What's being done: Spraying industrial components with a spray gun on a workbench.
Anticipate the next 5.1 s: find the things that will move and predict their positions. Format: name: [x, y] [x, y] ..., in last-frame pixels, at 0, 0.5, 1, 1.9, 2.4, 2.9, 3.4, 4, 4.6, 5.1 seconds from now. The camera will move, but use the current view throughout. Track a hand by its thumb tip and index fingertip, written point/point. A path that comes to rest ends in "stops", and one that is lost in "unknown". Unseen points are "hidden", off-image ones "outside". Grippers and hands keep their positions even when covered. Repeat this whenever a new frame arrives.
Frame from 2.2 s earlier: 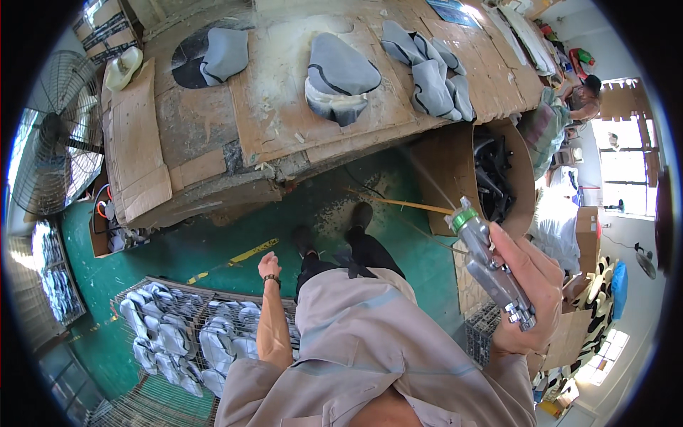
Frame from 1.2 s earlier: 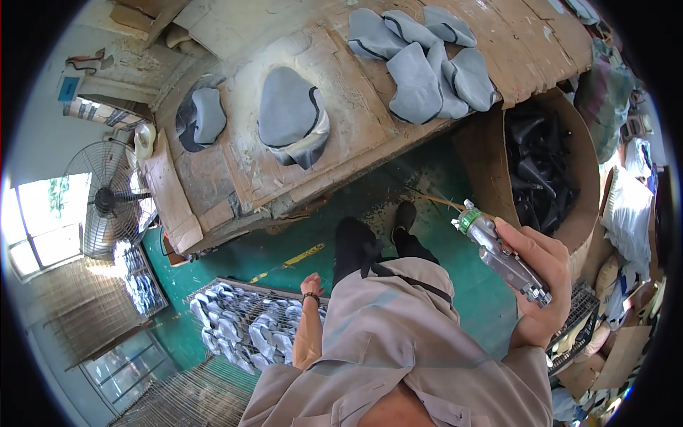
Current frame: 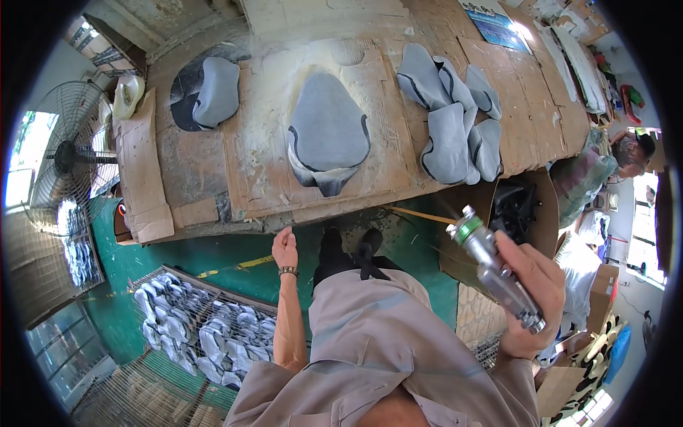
metal spray gun with green collar: [496, 271] [514, 284] [514, 324] [484, 336] [389, 326] [343, 317] [419, 351] [462, 367] [385, 392] [303, 411]
gray fabric saddle cover: [329, 122] [329, 122] [329, 122] [333, 120] [194, 116] [184, 93] stops
left hand: [292, 234]/[291, 229] [275, 208]/[271, 200] [283, 183]/[276, 170] [288, 145]/[286, 140] [154, 105]/[153, 98] [165, 129]/[156, 116] [230, 235]/[227, 227] [279, 297]/[277, 293] [266, 284]/[266, 279] [272, 291]/[272, 286]
right hand: [498, 291]/[502, 238] [510, 308]/[515, 268] [512, 332]/[528, 294] [485, 351]/[493, 316] [391, 340]/[391, 305] [344, 333]/[344, 291] [420, 361]/[436, 319] [465, 380]/[481, 338] [384, 395]/[395, 374] [323, 426]/[296, 400]

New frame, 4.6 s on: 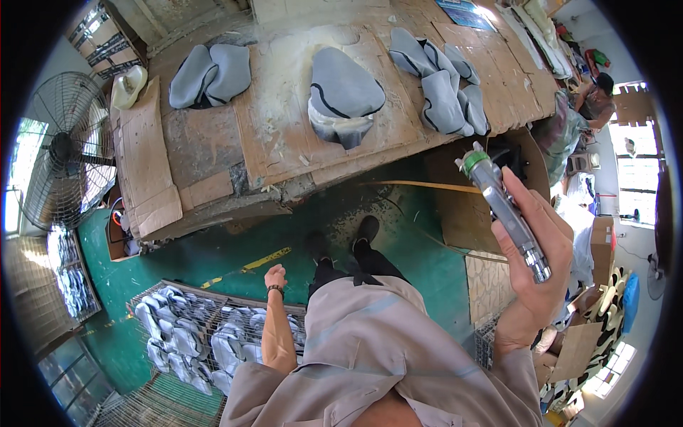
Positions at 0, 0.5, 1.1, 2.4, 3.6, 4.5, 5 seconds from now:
metal spray gun with green collar: [505, 213] [441, 267] [468, 324] [554, 195] [543, 169] [552, 194] [553, 191]
left hand: [282, 268]/[282, 264] [288, 277]/[288, 273] [289, 218]/[287, 212] [306, 116]/[301, 101] [284, 167]/[275, 161] [318, 116]/[311, 101] [321, 100]/[317, 93]
right hand: [502, 227]/[509, 174] [466, 288]/[450, 210] [468, 341]/[487, 287] [565, 208]/[548, 180] [546, 190]/[541, 153] [556, 210]/[554, 168] [558, 214]/[549, 173]

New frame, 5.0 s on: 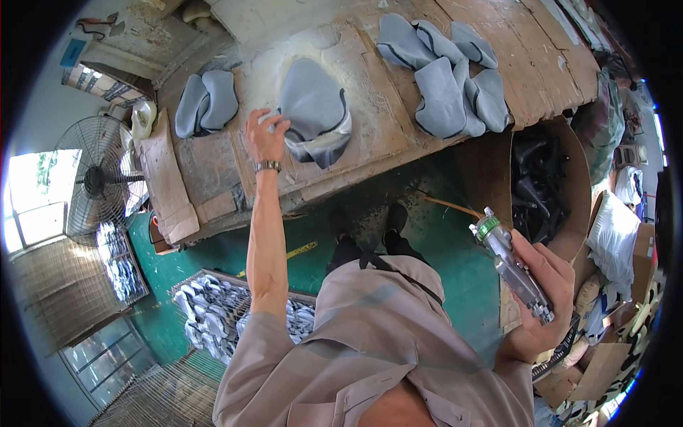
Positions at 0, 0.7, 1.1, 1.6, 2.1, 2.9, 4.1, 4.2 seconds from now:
metal spray gun with green collar: [512, 267] [432, 266] [344, 249] [310, 238] [352, 232] [446, 311] [244, 371] [247, 374]
gray fabric saddle cover: [313, 98] [239, 121] [169, 155] [164, 128] [167, 136] stops
left hand: [286, 126]/[281, 120] [201, 133]/[196, 126] [149, 147]/[146, 142] [165, 157]/[160, 149] [202, 200]/[197, 197] [307, 279]/[307, 273] [299, 271]/[301, 267] [300, 270]/[301, 266]
right hand: [509, 305]/[515, 236] [436, 287]/[431, 233] [345, 265]/[344, 218] [315, 258]/[305, 212] [352, 258]/[349, 190] [440, 331]/[456, 278] [259, 382]/[222, 349] [261, 384]/[226, 354]

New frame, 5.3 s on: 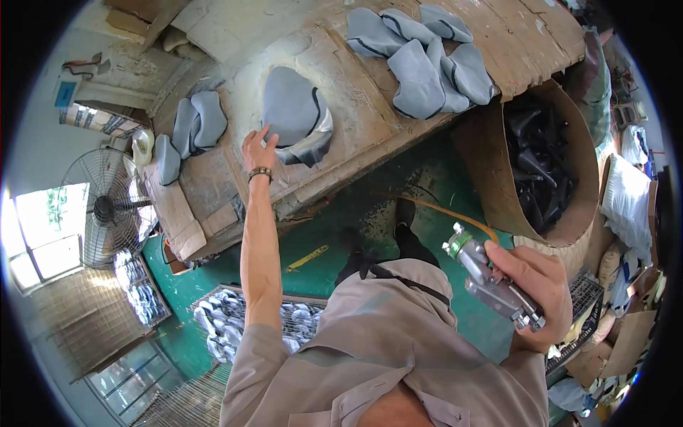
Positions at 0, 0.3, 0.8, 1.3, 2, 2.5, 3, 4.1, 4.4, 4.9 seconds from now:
metal spray gun with green collar: [492, 278] [525, 224] [505, 183] [397, 162] [463, 203] [473, 210] [519, 192] [436, 235] [355, 224] [276, 221]
gray fabric saddle cover: [291, 106] [291, 106] [291, 106] [291, 106] [291, 106] [291, 106] [287, 105] [273, 102] [198, 139] [176, 166]
left hand: [276, 137]/[266, 125] [272, 142]/[264, 129] [277, 142]/[268, 128] [257, 176]/[255, 171] [327, 261]/[328, 259] [293, 212]/[289, 209] [276, 141]/[268, 133] [253, 128]/[249, 124] [176, 146]/[170, 140] [171, 188]/[166, 183]
right hand: [498, 315]/[494, 240] [522, 251]/[526, 184] [518, 213]/[503, 154] [399, 174]/[398, 128] [467, 214]/[457, 158] [485, 230]/[468, 161] [523, 211]/[518, 156] [451, 263]/[428, 197] [368, 251]/[344, 188] [280, 240]/[271, 189]

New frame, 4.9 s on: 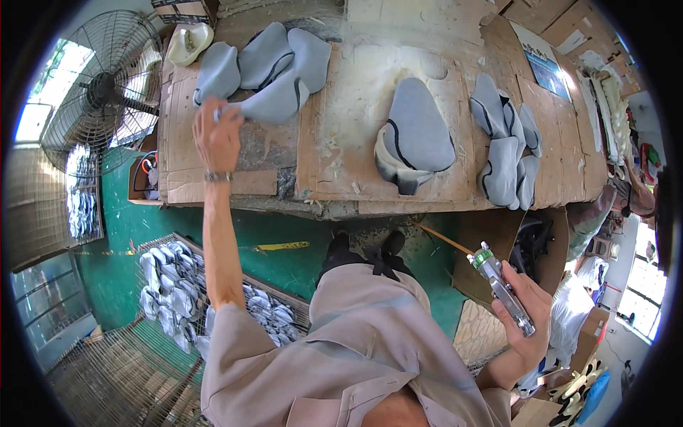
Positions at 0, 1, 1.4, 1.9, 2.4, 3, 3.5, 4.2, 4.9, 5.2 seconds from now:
metal spray gun with green collar: [502, 290] [486, 282] [537, 294] [538, 341] [544, 325] [462, 383] [462, 399] [531, 346] [562, 301] [566, 285]
gray fabric saddle cover: [273, 100] [218, 150] stops
left hand: [239, 121]/[237, 112] [197, 188]/[196, 177] [200, 211]/[192, 205] [290, 269]/[289, 265] [304, 272]/[304, 267] [306, 269]/[307, 262] [308, 244]/[308, 236] [397, 139]/[394, 128] [387, 147]/[383, 131] [388, 143]/[380, 126]
right hand: [497, 304]/[508, 264] [483, 296]/[493, 253] [533, 302]/[552, 265] [535, 348]/[547, 319] [538, 337]/[558, 304] [466, 385]/[484, 358] [458, 403]/[484, 379] [524, 361]/[539, 330] [558, 313]/[567, 285] [562, 301]/[570, 272]

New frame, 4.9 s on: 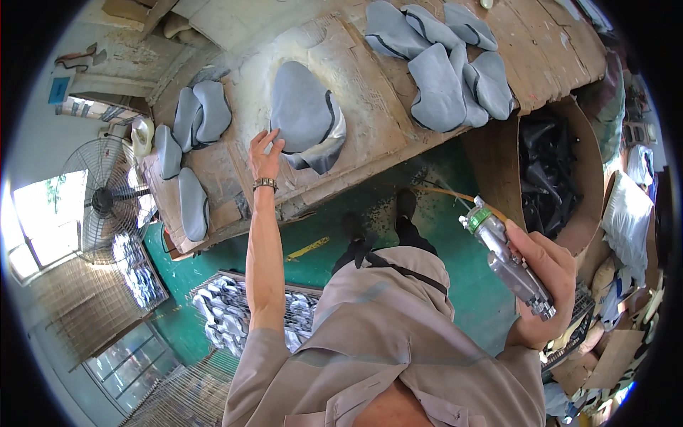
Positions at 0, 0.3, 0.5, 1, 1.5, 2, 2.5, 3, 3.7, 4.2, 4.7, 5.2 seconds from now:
metal spray gun with green collar: [507, 259] [498, 230] [471, 240] [426, 233] [482, 285] [503, 287] [498, 309] [466, 309] [390, 330] [395, 333] [354, 314] [256, 335]
gray fabric saddle cover: [300, 107] [300, 107] [300, 107] [300, 107] [300, 107] [300, 107] [300, 102] [216, 110] [211, 193] stops
left hand: [284, 141]/[275, 130] [280, 138]/[269, 128] [248, 155]/[240, 151] [286, 234]/[282, 228] [281, 220]/[276, 214] [277, 147]/[266, 136] [278, 130]/[272, 124] [181, 128]/[173, 122] [216, 218]/[211, 213] [219, 237]/[203, 229] [290, 251]/[286, 243] [312, 270]/[314, 265]
right hand: [504, 284]/[509, 227] [499, 262]/[500, 202] [472, 277]/[470, 206] [431, 262]/[424, 190] [474, 308]/[494, 242] [497, 311]/[506, 255] [512, 308]/[523, 260] [465, 326]/[476, 274] [395, 343]/[387, 293] [397, 346]/[397, 291] [365, 331]/[340, 281] [278, 355]/[231, 311]

